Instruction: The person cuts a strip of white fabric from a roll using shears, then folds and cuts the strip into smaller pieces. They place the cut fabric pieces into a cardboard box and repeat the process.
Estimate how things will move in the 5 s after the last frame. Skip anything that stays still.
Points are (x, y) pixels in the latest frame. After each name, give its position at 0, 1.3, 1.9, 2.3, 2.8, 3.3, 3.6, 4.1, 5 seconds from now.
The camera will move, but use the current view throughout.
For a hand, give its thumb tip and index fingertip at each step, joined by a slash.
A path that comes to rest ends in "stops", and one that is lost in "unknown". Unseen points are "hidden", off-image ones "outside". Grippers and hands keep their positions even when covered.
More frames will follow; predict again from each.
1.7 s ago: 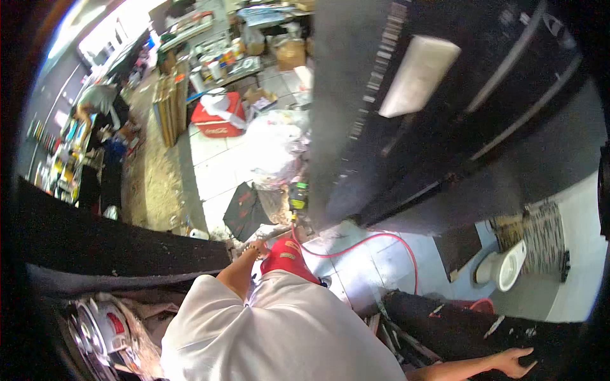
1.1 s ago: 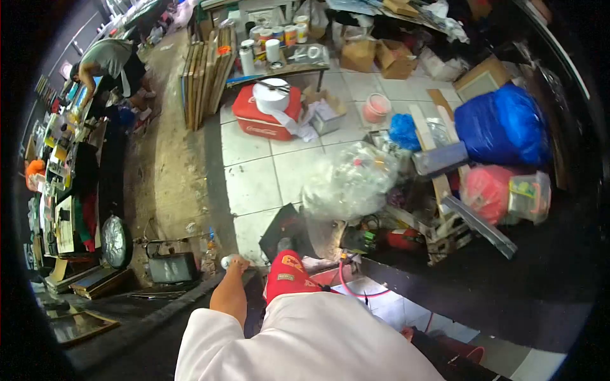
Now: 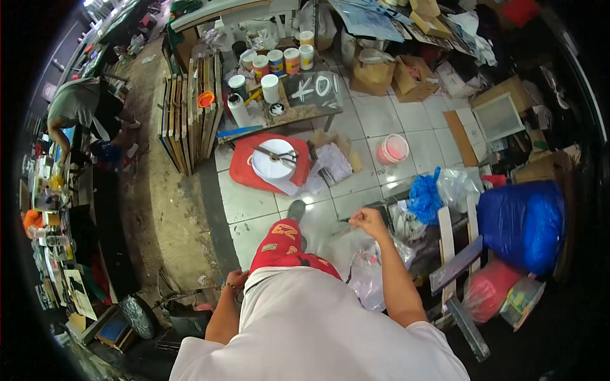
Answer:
large metal shears: (275, 155) (275, 155) (272, 155) (275, 156) (300, 161) (311, 156) (329, 137) (338, 168) (358, 125)
white fabric strip: (295, 188) (295, 188) (295, 188) (295, 188) (295, 188) (316, 163) (326, 147) (325, 149) (331, 140)
left hand: (247, 267)/(246, 274) (310, 155)/(305, 162) (286, 155)/(279, 160) (286, 161)/(278, 162) (307, 160)/(295, 164) (323, 154)/(306, 159) (340, 140)/(322, 139) (342, 162)/(333, 169) (369, 128)/(354, 126)
right hand: (351, 219)/(352, 217) (399, 86)/(398, 83) (366, 116)/(367, 115) (334, 150)/(330, 148) (321, 161)/(314, 160) (317, 151)/(317, 153) (337, 135)/(331, 140) (350, 118)/(344, 122) (332, 110)/(328, 110)

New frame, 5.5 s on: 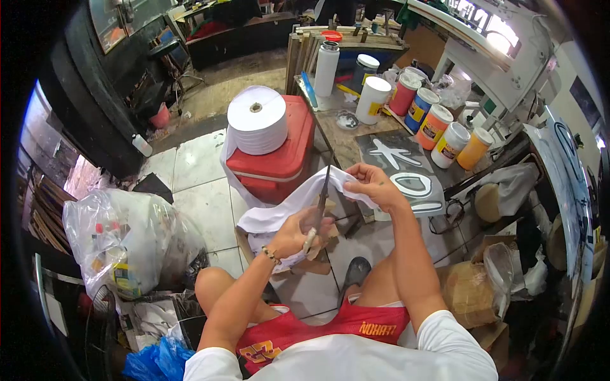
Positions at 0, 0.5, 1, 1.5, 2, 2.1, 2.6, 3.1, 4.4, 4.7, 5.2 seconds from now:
large metal shears: (318, 211) (319, 219) (313, 216) (299, 215) (249, 179) (251, 171) (291, 194) (289, 148) hidden hidden hidden
white fabric strip: (300, 198) (304, 197) (289, 209) (256, 221) (273, 222) (278, 214) (289, 215) (267, 202) (312, 218) (305, 224) (304, 225)
left hand: (325, 239)/(327, 207) (321, 243)/(325, 215) (317, 248)/(322, 208) (307, 234)/(303, 202) (264, 208)/(251, 181) (266, 207)/(252, 183) (291, 211)/(285, 187) (287, 172)/(279, 153) (338, 209)/(335, 197) (337, 210)/(335, 199) (328, 208)/(327, 198)
right hand: (345, 182)/(342, 174) (340, 181)/(334, 179) (328, 184)/(315, 179) (324, 183)/(318, 186) (280, 219)/(285, 205) (283, 205)/(290, 195) (302, 202)/(307, 194) (210, 377)/(199, 364) outside outside outside

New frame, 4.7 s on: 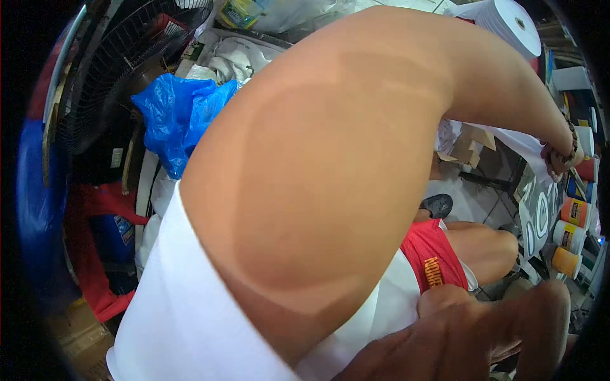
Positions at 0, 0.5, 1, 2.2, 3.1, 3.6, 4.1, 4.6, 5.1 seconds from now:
large metal shears: hidden hidden hidden (529, 85) (515, 153) (532, 143) (534, 149) (547, 152) (537, 141)
white fabric strip: (519, 146) (523, 146) (513, 140) (513, 108) (537, 140) (550, 128) (553, 139) (566, 152) (547, 138)
left hand: (542, 172)/(546, 163) (544, 162)/(546, 156) (544, 157)/(545, 153) (521, 106)/(525, 88) (506, 166)/(512, 154) (524, 169)/(528, 151) (521, 169)/(528, 152) (535, 180)/(541, 157) (525, 169)/(534, 149)

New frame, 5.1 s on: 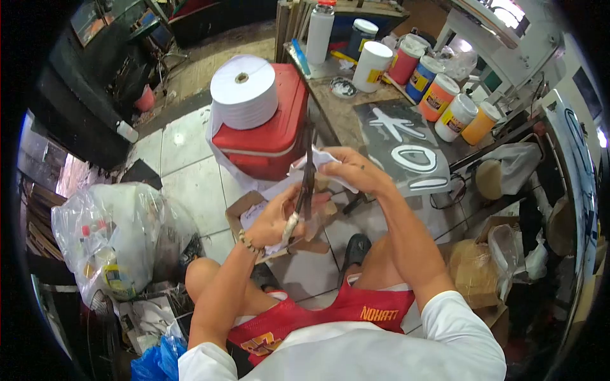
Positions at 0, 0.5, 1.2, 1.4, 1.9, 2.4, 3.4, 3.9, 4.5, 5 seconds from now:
large metal shears: (306, 186) (247, 148) (280, 173) (249, 159) (202, 149) (197, 148) (217, 149) (253, 160) (321, 192) (313, 187)
white fabric strip: (313, 164) (283, 187) (309, 167) (277, 191) (234, 184) (223, 178) (251, 178) (295, 165) (313, 160) (320, 153)
left hand: (314, 227)/(317, 186) (269, 190)/(260, 154) (293, 185)/(288, 173) (272, 171)/(259, 157) (228, 162)/(208, 145) (217, 157)/(198, 142) (245, 161)/(227, 149) (277, 175)/(258, 161) (321, 226)/(328, 199) (317, 227)/(318, 190)
right hand: (322, 166)/(307, 160) (280, 192)/(286, 178) (317, 158)/(319, 146) (296, 205)/(298, 200) (297, 242)/(293, 236) (269, 231)/(260, 221) (263, 163)/(257, 174) (301, 160)/(302, 159) (339, 133)/(337, 133) (346, 147)/(340, 147)

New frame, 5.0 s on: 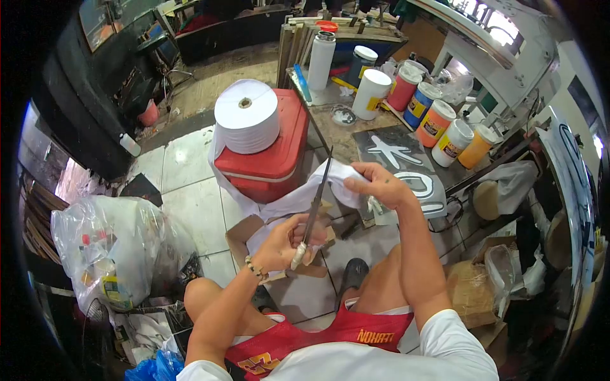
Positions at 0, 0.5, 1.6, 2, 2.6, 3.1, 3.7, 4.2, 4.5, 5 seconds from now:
large metal shears: (313, 214) (314, 217) (275, 195) (241, 179) (320, 240) (309, 219) (311, 226) (312, 219) stops
white fabric strip: (319, 183) (313, 183) (303, 204) (274, 221) (307, 194) (305, 192) (311, 192) (322, 178) (334, 177) (341, 181)
left hand: (316, 253)/(317, 218) (317, 256)/(322, 220) (291, 230)/(287, 190) (265, 216)/(256, 178) (320, 259)/(331, 236) (310, 251)/(319, 216) (313, 262)/(321, 220) (312, 249)/(322, 224) (310, 240)/(325, 230) (317, 269)/(322, 226)
right hand: (345, 177)/(339, 177) (336, 176)/(327, 167) (307, 208)/(297, 196) (272, 228)/(275, 208) (344, 151)/(352, 146) (354, 172)/(355, 159) (338, 184)/(339, 182) (353, 181)/(327, 160) (355, 182)/(327, 164) (357, 186)/(327, 172)

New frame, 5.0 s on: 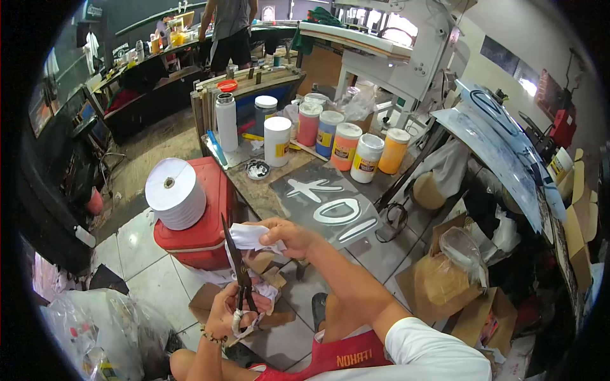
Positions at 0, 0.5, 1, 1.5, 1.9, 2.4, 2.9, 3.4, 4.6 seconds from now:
large metal shears: (240, 274) (239, 273) (238, 272) (186, 256) (169, 258) (214, 266) (256, 288) (245, 277) (247, 276)
white fabric strip: (250, 238) (250, 242) (250, 244) (223, 285) (221, 276) (231, 274) (250, 241) (239, 241) (235, 242)
left hand: (256, 317)/(254, 279) (258, 320)/(253, 280) (249, 308)/(249, 277) (211, 285)/(199, 256) (192, 279)/(179, 257) (232, 286)/(217, 258) (253, 310)/(270, 289) (259, 305)/(255, 272) (259, 312)/(259, 279)
right hand: (263, 239)/(238, 233) (260, 241)/(233, 238) (255, 249)/(239, 247) (225, 289)/(219, 278) (204, 257)/(208, 253) (229, 262)/(231, 255) (272, 215)/(266, 208) (270, 237)/(255, 216) (248, 239)/(232, 226)

